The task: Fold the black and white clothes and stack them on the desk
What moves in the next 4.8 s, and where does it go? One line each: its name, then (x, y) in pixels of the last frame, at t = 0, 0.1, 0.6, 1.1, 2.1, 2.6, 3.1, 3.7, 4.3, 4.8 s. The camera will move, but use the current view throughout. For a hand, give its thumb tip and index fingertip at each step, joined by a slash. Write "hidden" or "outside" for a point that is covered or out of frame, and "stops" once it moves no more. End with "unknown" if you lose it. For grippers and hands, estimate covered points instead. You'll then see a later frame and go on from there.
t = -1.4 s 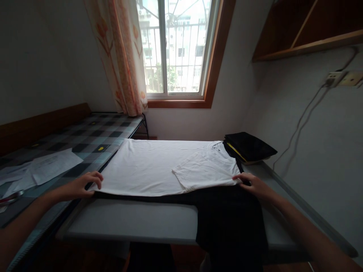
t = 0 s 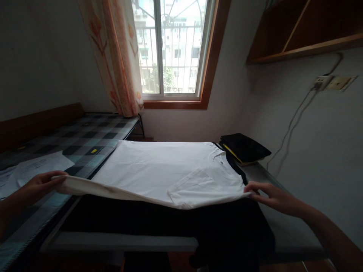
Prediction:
white T-shirt: (169, 171) (168, 166) (165, 160) (168, 160) (167, 161) (167, 161) (166, 161) (167, 161) stops
black T-shirt with pink lettering: (173, 218) (173, 218) (173, 218) (173, 218) (173, 218) (173, 218) (173, 218) (173, 218) (171, 194) (172, 201)
left hand: (68, 177)/(69, 178) (80, 164)/(80, 163) (108, 154)/(107, 154) (119, 155)/(118, 151) (106, 164)/(100, 170) (103, 165)/(99, 170) (99, 166)/(96, 174) (129, 180)/(130, 173) (145, 176)/(143, 178) (142, 185)/(139, 191)
right hand: (246, 190)/(245, 189) (241, 178)/(239, 179) (223, 162)/(221, 160) (221, 162)/(223, 163) (221, 163)/(221, 163) (222, 163)/(221, 162) (231, 170)/(234, 176) (236, 170)/(239, 174) (230, 173)/(235, 176) (235, 181)/(241, 184)

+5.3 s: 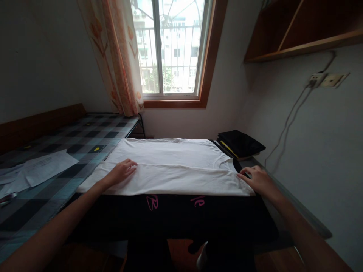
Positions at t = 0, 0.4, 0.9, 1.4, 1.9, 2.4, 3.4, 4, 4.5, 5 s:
left hand: (136, 169)/(137, 170) (128, 161)/(124, 165) (121, 162)/(115, 168) (152, 154)/(153, 151) (169, 152)/(170, 148) (168, 152)/(170, 149) (168, 151)/(169, 149) stops
right hand: (236, 175)/(241, 175) (226, 169)/(227, 171) (225, 170)/(227, 172) (207, 150)/(207, 150) (201, 142)/(203, 142) (197, 138)/(199, 141) (194, 142)/(195, 142) (193, 138)/(191, 136) unknown

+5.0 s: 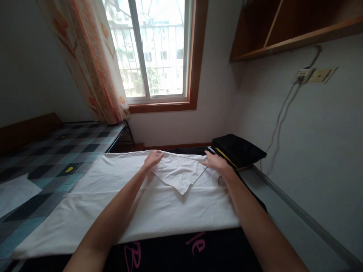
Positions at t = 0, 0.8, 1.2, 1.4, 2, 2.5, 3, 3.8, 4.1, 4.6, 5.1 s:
right hand: (203, 162)/(205, 152) (206, 153)/(204, 151) (204, 157)/(203, 150) (207, 153)/(204, 150) (207, 155)/(203, 151) (208, 153)/(205, 150) (208, 150)/(206, 148) (208, 152)/(206, 150) (208, 151)/(207, 149) (199, 158)/(202, 149) (197, 173)/(195, 168)

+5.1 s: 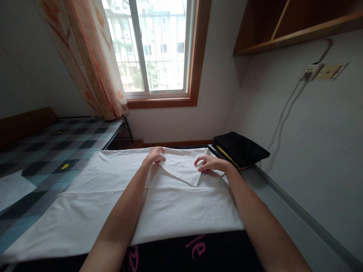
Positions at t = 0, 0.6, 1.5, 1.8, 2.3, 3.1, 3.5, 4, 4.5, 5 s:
left hand: (165, 160)/(165, 153) (170, 155)/(169, 153) (185, 161)/(183, 154) (175, 155)/(171, 148) (174, 155)/(171, 156) (174, 155)/(169, 150) (184, 159)/(184, 152) (185, 161)/(182, 153) (179, 157)/(175, 155) (175, 156)/(171, 152)
right hand: (197, 172)/(195, 167) (202, 155)/(201, 151) (192, 158)/(194, 152) (195, 157)/(199, 151) (193, 158)/(197, 151) (195, 156)/(200, 150) (186, 160)/(188, 154) (193, 158)/(196, 152) stops

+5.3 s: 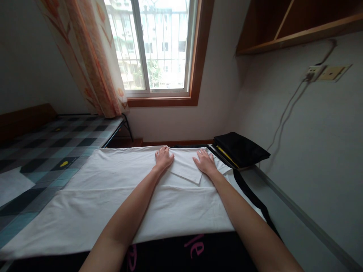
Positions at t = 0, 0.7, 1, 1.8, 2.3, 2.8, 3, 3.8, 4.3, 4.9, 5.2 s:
left hand: (172, 154)/(170, 148) (189, 162)/(189, 156) (183, 160)/(180, 153) (112, 151)/(117, 150) (108, 151)/(112, 151) (86, 154)/(88, 155) (82, 159)/(83, 162) (84, 169)/(84, 169) (85, 169)/(85, 169) (67, 170)/(67, 167) (49, 196)/(56, 190)
right hand: (194, 157)/(197, 152) (191, 158)/(192, 153) (192, 158)/(192, 153) (192, 159)/(192, 153) (192, 158)/(192, 153) (193, 158)/(192, 153) (193, 158)/(192, 153) (193, 158)/(194, 153) (202, 150)/(198, 147) (210, 148)/(207, 147) (221, 175)/(215, 174)

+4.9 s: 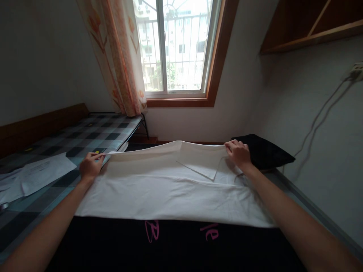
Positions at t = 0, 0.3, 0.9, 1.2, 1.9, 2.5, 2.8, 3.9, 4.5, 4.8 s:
left hand: (103, 156)/(103, 154) (92, 175)/(95, 171) (156, 177)/(159, 171) (178, 181)/(180, 175) (181, 179)/(181, 180) (183, 184)/(183, 185) (183, 184)/(183, 185) (167, 167)/(168, 166) (134, 160)/(134, 160) (129, 162)/(128, 162)
right hand: (227, 148)/(224, 147) (238, 174)/(232, 173) (240, 168)/(236, 161) (238, 169)/(237, 163) (242, 172)/(239, 164) (242, 178)/(236, 169) (241, 180)/(235, 171) (210, 177)/(208, 169) (230, 165)/(229, 165) (232, 164)/(231, 164)

